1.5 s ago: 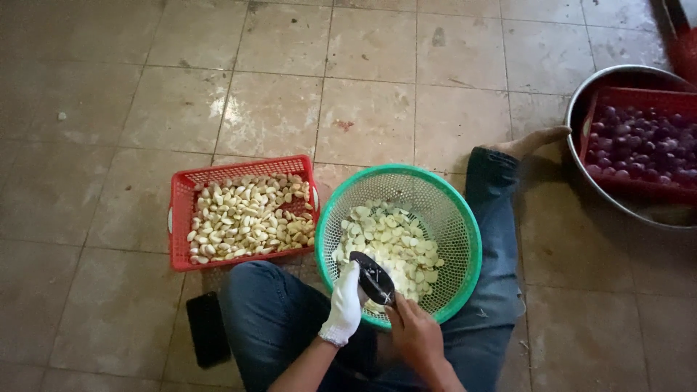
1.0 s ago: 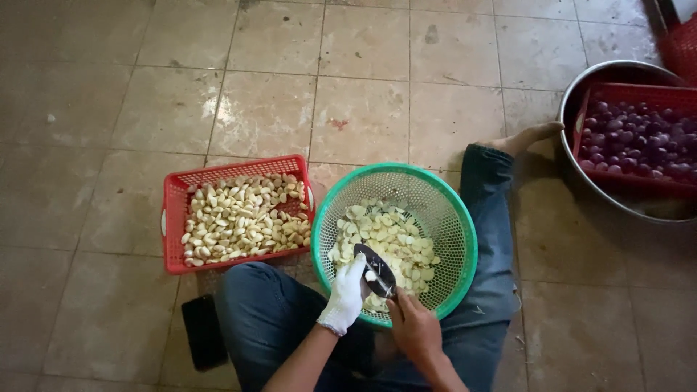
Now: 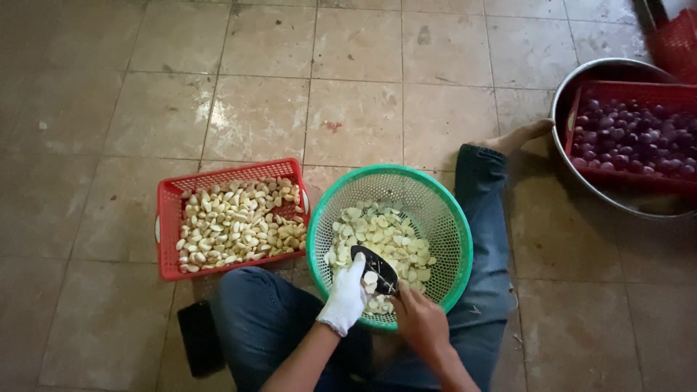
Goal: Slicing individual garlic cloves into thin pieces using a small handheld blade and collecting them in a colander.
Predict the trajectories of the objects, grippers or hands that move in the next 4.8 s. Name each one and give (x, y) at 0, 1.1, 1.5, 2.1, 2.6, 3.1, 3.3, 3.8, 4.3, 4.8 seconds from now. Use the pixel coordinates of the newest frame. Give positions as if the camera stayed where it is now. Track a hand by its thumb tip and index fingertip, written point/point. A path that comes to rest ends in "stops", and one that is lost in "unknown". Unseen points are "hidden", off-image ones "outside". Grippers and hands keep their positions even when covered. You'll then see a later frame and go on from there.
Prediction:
small dark slicing blade: (378, 272) (381, 273) (382, 270) (379, 273) (385, 260) (410, 256) (414, 258) (415, 256) (399, 250) (367, 265)
peeled garlic clove: (368, 278) (371, 275) (372, 274) (368, 274) (384, 275) hidden hidden hidden hidden hidden
peeled garlic clove: hidden hidden hidden hidden hidden hidden hidden hidden (324, 252) (366, 293)
left hand: (359, 258)/(370, 264) (364, 259)/(371, 273) (366, 260)/(370, 278) (360, 260)/(368, 269) (386, 275)/(387, 277) (349, 244)/(349, 228) (288, 202)/(289, 196) (292, 204)/(290, 206) (317, 248)/(326, 237) (369, 292)/(382, 286)
right hand: (394, 299)/(401, 281) (397, 299)/(404, 282) (401, 296)/(406, 278) (395, 300)/(402, 282) (403, 285)/(409, 269) (422, 287)/(428, 268) (423, 288)/(433, 275) (422, 286)/(433, 270) (396, 292)/(408, 278) (379, 306)/(382, 281)

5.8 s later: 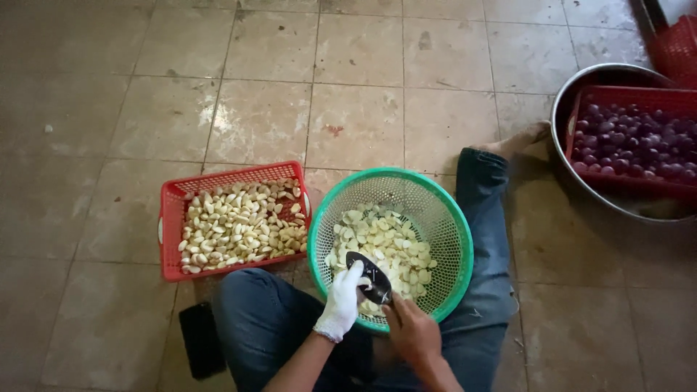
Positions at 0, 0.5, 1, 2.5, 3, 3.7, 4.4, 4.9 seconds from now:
small dark slicing blade: (371, 280) (376, 277) (380, 277) (380, 270) (373, 277) (387, 263) (390, 270) (379, 281)
peeled garlic clove: (363, 281) (367, 279) (370, 278) (372, 275) (366, 283) (375, 282) (385, 281) (372, 285)
left hand: (354, 266)/(364, 273) (360, 265)/(370, 270) (363, 259)/(375, 256) (361, 270)/(367, 265) (349, 260)/(362, 257) (339, 257)/(350, 252) (362, 258)/(374, 257) (359, 256)/(372, 254)
right hand: (386, 309)/(395, 294) (391, 304)/(400, 290) (393, 305)/(400, 292) (394, 299)/(404, 283) (383, 307)/(391, 294) (399, 295)/(407, 280) (405, 300)/(400, 300) (390, 311)/(399, 296)

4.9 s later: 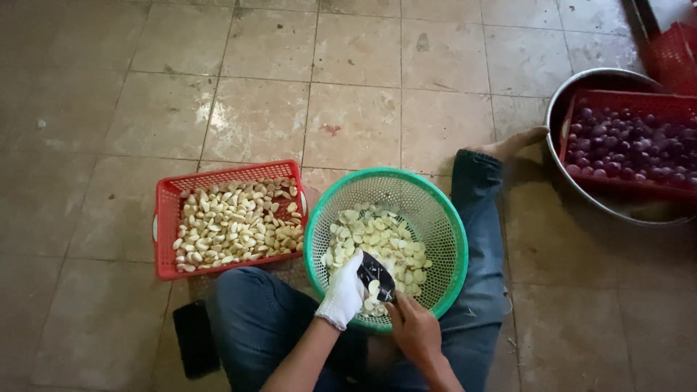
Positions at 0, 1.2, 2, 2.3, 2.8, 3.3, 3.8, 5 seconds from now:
small dark slicing blade: (378, 279) (390, 264) (407, 260) (411, 256) (406, 256) (401, 250) (382, 256) (375, 278)
peeled garlic clove: (370, 282) (383, 272) hidden hidden hidden hidden hidden hidden
peeled garlic clove: hidden hidden hidden hidden (317, 226) (384, 288) (378, 284) (367, 283)
left hand: (358, 253)/(370, 252) (375, 272)/(373, 266) (309, 219)/(306, 207) (296, 204)/(292, 205) (314, 223)/(316, 211) (377, 298)/(384, 281) (362, 281)/(382, 272) (360, 269)/(367, 280)
right hand: (389, 307)/(398, 293) (402, 293)/(413, 279) (413, 291)/(425, 277) (415, 286)/(427, 276) (407, 290)/(412, 282) (388, 292)/(387, 286) (385, 294)/(390, 283) (390, 306)/(398, 292)

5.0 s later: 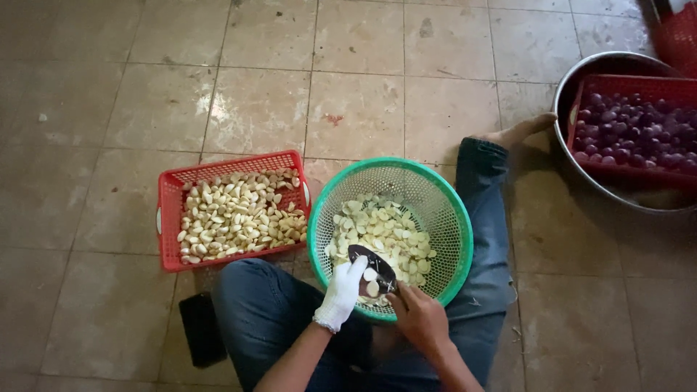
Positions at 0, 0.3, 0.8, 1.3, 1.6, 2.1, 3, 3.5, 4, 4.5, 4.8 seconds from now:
small dark slicing blade: (376, 270) (377, 270) (380, 268) (377, 272) (378, 268) (379, 263) (416, 248) (417, 245) (384, 255) (359, 267) (353, 282)
peeled garlic clove: hidden hidden hidden hidden hidden hidden hidden (273, 195) (364, 300) (344, 287) (342, 283)
left hand: (360, 261)/(368, 272) (355, 253)/(364, 264) (360, 254)/(373, 262) (363, 257)/(375, 261) (365, 257)/(376, 264) (376, 261)/(381, 271) (275, 201)/(274, 201) (276, 196)/(279, 191) (364, 307)/(370, 291) (333, 273)/(357, 269) (338, 275)/(348, 283)
right hand: (391, 297)/(399, 283) (387, 299)/(397, 286) (395, 293)/(404, 279) (391, 297)/(398, 286) (392, 295)/(402, 280) (392, 289)/(405, 273) (422, 278)/(436, 266) (418, 276)/(428, 269) (378, 300)/(378, 287) (371, 301)/(378, 288) (369, 308)/(376, 293)

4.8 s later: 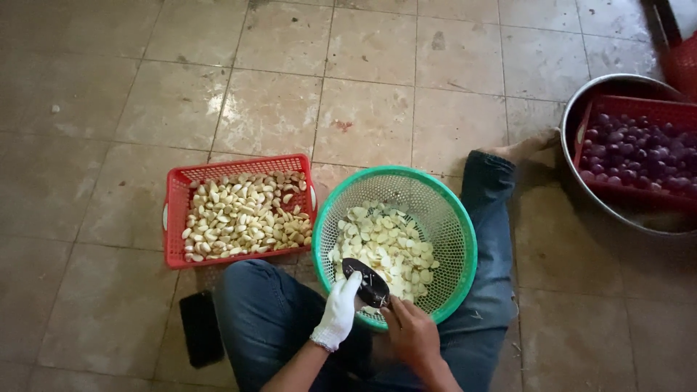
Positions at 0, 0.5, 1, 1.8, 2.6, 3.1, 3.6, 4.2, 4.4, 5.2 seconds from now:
small dark slicing blade: (369, 285) (375, 275) (377, 274) (381, 274) (384, 271) (384, 263) (390, 257) (407, 258) (412, 257) (423, 256)
peeled garlic clove: (358, 285) (368, 279) (369, 279) (373, 277) (376, 274) (386, 277) hidden hidden hidden hidden
left hand: (355, 278)/(364, 286) (366, 279)/(369, 264) (365, 283)/(362, 259) (365, 261)/(374, 269) (372, 260)/(383, 270) (385, 263)/(391, 275) (393, 276)/(387, 280) (384, 278)/(380, 259) (334, 221)/(335, 214) (305, 212)/(309, 207)
right hand: (385, 311)/(392, 297) (390, 303)/(398, 290) (389, 305)/(396, 291) (396, 299)/(405, 285) (399, 297)/(407, 283) (398, 291)/(409, 277) (405, 285)/(414, 271) (418, 288)/(430, 274) (422, 289)/(432, 273) (421, 290)/(426, 286)

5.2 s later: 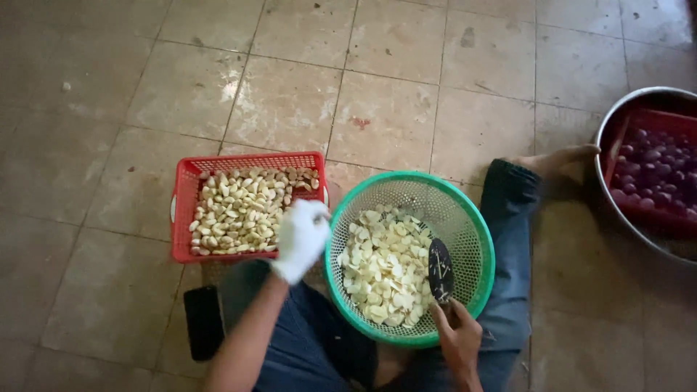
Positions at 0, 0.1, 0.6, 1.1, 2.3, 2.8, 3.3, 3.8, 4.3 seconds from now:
small dark slicing blade: (440, 274) (432, 274) (401, 280) (400, 290) (389, 294) stops
peeled garlic clove: (321, 218) (361, 267) (391, 316) (375, 294) (378, 297) (381, 298) stops
left hand: (322, 222)/(327, 218) (361, 271)/(365, 266) (384, 322)/(396, 308) (370, 294)/(377, 279) (373, 283)/(373, 302) (376, 282)/(377, 300) (381, 284)/(383, 299) (382, 284)/(387, 295) (378, 278)/(388, 285)
right hand: (435, 310)/(441, 305) (421, 310)/(434, 325) (393, 324)/(393, 322) (407, 329)/(413, 332) (401, 327)/(412, 310) (403, 323)/(414, 306) stops

